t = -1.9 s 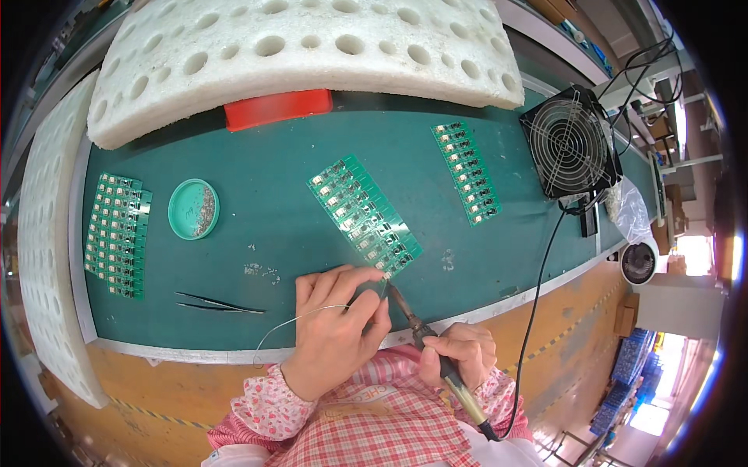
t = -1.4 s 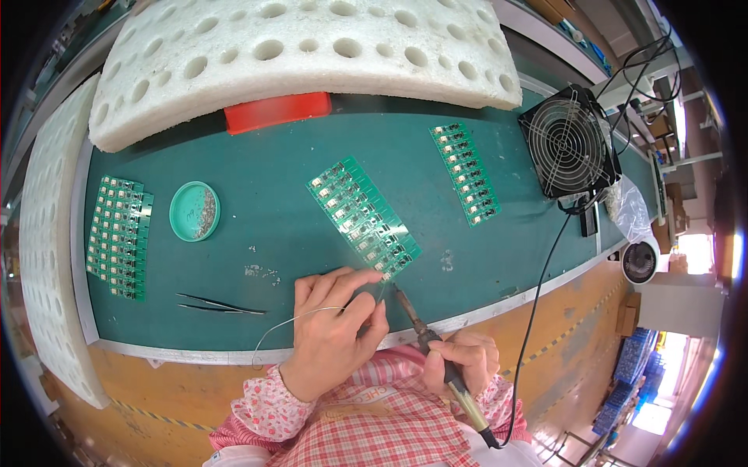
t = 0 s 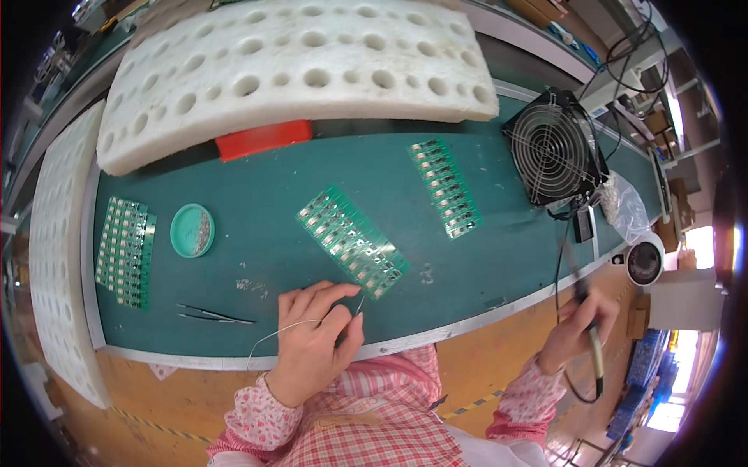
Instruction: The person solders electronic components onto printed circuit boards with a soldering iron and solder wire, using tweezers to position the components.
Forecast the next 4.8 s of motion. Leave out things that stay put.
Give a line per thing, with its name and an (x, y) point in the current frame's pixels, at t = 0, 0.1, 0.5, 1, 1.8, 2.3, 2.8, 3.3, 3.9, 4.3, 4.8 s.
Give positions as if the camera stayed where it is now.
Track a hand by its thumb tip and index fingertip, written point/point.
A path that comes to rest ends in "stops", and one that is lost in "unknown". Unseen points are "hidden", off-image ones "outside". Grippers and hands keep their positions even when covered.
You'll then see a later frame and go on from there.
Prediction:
soldering iron: (583, 304) (539, 334) (442, 356) (434, 355) (433, 367) (433, 348) (415, 352) (436, 349) (419, 338) (396, 356) (423, 344)
solder wire: (302, 321) (301, 324) (309, 319) (309, 324) (304, 324) (304, 316) (306, 318) (295, 314) (301, 312) (298, 313) (321, 371)
left hand: (352, 319)/(340, 329) (352, 321)/(342, 329) (361, 318)/(350, 322) (365, 319)/(353, 321) (359, 321)/(346, 325) (355, 310)/(347, 307) (356, 311)/(347, 308) (346, 307)/(336, 302) (348, 303)/(341, 301) (346, 305)/(338, 303) (361, 366)/(360, 361)
right hand: (590, 296)/(585, 295) (532, 315)/(537, 316) (414, 341)/(424, 336) (408, 337)/(414, 334) (409, 349)/(417, 346) (405, 331)/(416, 326) (391, 336)/(399, 331) (408, 336)/(423, 331) (395, 321)/(401, 314) (374, 336)/(378, 330) (393, 354)/(390, 338)

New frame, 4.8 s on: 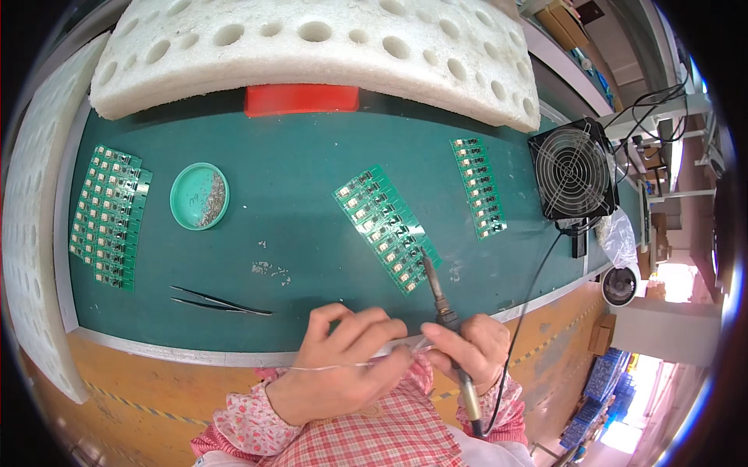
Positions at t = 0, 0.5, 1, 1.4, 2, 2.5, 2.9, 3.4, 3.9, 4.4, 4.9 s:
soldering iron: (453, 341) (481, 320) (458, 352) (439, 362) (406, 363) (448, 370) (466, 343) (452, 340) (432, 340) (427, 350) (479, 342)
solder wire: (345, 365) (305, 315) (316, 302) (313, 303) (314, 301) (308, 296) (312, 295) (310, 294) (312, 299) (307, 299) (333, 312)
green circuit board panel: (387, 229) (387, 229) (387, 229) (387, 229) (387, 229) (387, 229) (387, 229) (387, 229) (387, 229) (387, 229) (404, 242)
left hand: (387, 360)/(391, 356) (361, 314)/(347, 327) (373, 300)/(362, 309) (372, 304)/(364, 304) (365, 302)/(353, 313) (360, 298)/(350, 309) (365, 290)/(357, 299) (363, 284)/(357, 290) (365, 283)/(360, 281) (361, 285)/(359, 284) (387, 303)/(381, 306)
right hand: (419, 349)/(423, 333) (447, 320)/(444, 308) (433, 338)/(448, 333) (415, 345)/(431, 340) (382, 353)/(400, 344) (421, 354)/(440, 354) (439, 322)/(460, 320) (423, 318)/(441, 316) (405, 316)/(420, 313) (396, 327)/(412, 322) (457, 323)/(473, 323)

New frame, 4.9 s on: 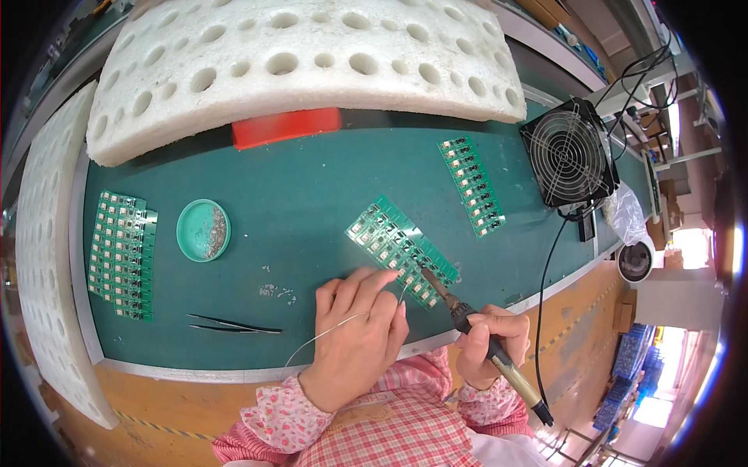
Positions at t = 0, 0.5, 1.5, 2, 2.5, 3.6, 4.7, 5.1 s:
soldering iron: (485, 341) (470, 350) (475, 353) (458, 348) (441, 351) (449, 336) (416, 297) (423, 295)
solder wire: (341, 323) (327, 316) (328, 313) (321, 312) (324, 313) (315, 308) (211, 371) (221, 358)
green circuit board panel: (403, 250) (402, 252) (402, 252) (402, 252) (402, 252) (402, 252) (371, 268) (375, 268)
left hand: (392, 310)/(386, 314) (382, 300)/(374, 306) (382, 304)/(375, 309) (375, 294)/(369, 300) (377, 296)/(372, 299) (370, 287)/(365, 288) (233, 340)/(240, 322) (234, 356)/(248, 322)
right hand: (461, 324)/(477, 323) (443, 331)/(461, 327) (447, 335)/(467, 332) (429, 328)/(443, 324) (415, 331)/(427, 326) (420, 319)/(435, 313) (385, 315)/(406, 273) (389, 312)/(410, 272)

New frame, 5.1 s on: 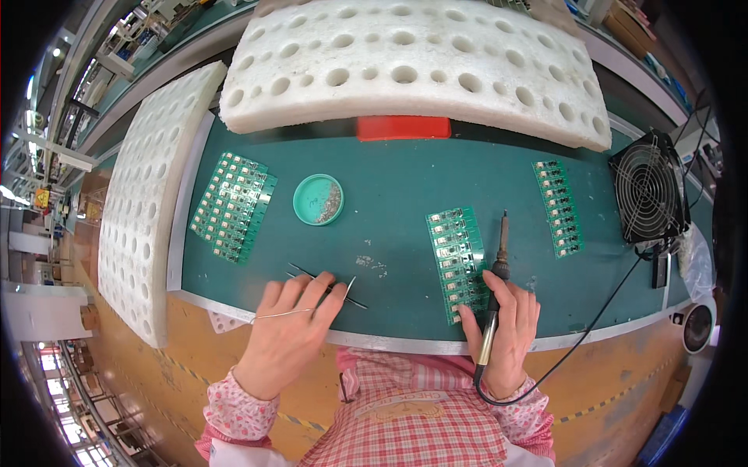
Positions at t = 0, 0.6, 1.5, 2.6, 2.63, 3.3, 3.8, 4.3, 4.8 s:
soldering iron: (494, 299) (483, 299) hidden (498, 293) (499, 293) (508, 297) (513, 286) (510, 286) (505, 309)
solder wire: (298, 311) (283, 302) (311, 283) (362, 264) stops
black tweezers: (327, 287) (311, 298) (343, 282) (398, 263) (399, 263) (399, 267) stops
left hand: (310, 313)/(335, 285) (326, 297)/(329, 282) (362, 278)/(370, 269) (417, 263)/(424, 253) stops

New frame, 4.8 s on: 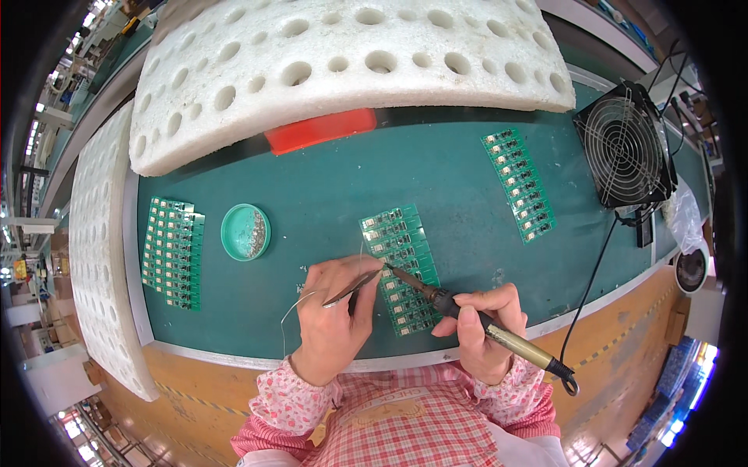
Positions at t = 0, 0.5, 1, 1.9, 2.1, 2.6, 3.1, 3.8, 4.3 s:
soldering iron: (471, 316) (465, 330) (440, 347) (469, 276) (452, 301) (517, 305) (478, 328) (449, 344) (477, 276)
solder wire: (311, 294) (311, 293) (312, 291) (343, 341) (358, 344) (340, 287) (352, 294) (357, 298) (349, 324)
green circuit board panel: (402, 270) (402, 270) (402, 270) (422, 258) (418, 257) (418, 257) (418, 257) (418, 257) (421, 252)
black tweezers: (353, 286) (354, 285) (354, 283) (417, 340) (414, 339) (407, 336) stops
right hand: (452, 309)/(464, 298) (441, 316)/(457, 308) (409, 326)/(428, 318) (442, 301)/(458, 257) (432, 326)/(428, 309) (490, 298)/(495, 284) (451, 310)/(453, 305) (431, 319)/(425, 312) (441, 297)/(457, 253)

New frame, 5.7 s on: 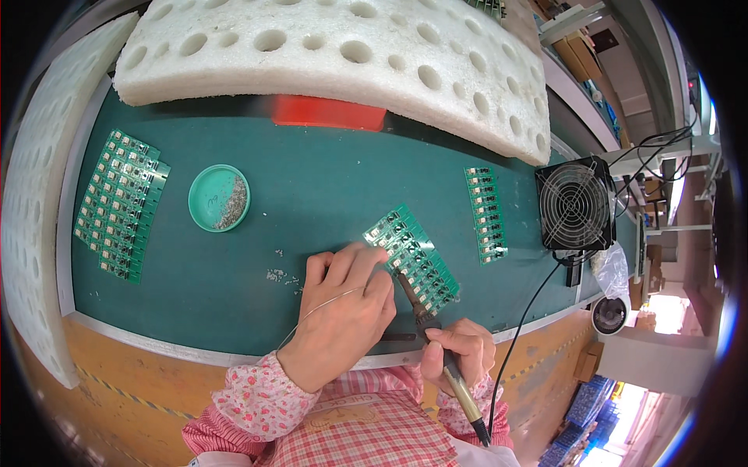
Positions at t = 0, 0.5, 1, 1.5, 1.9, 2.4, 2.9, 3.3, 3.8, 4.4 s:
soldering iron: (441, 348) (466, 345) (446, 340) (434, 347) (449, 345) (492, 275) (484, 269) (489, 277) (473, 321) (447, 329)
solder wire: (331, 299) (324, 289) (324, 289) (324, 289) (322, 286) (326, 285) (327, 287) (322, 282) (313, 258) (320, 260)
left hand: (381, 293)/(377, 290) (377, 288)/(372, 285) (377, 283)/(374, 277) (374, 283)/(373, 277) (373, 284)/(370, 279) (378, 281)/(372, 277) (377, 281)/(373, 275) (373, 282)/(368, 280) (362, 272)/(362, 266) (367, 269)/(369, 255)
right hand: (423, 337)/(434, 332) (452, 334)/(464, 332) (426, 324)/(439, 320) (416, 327)/(424, 325) (429, 331)/(445, 325) (499, 255)/(487, 268) (490, 244)/(478, 262) (490, 257)/(480, 269) (465, 303)/(473, 301) (423, 308)/(435, 307)

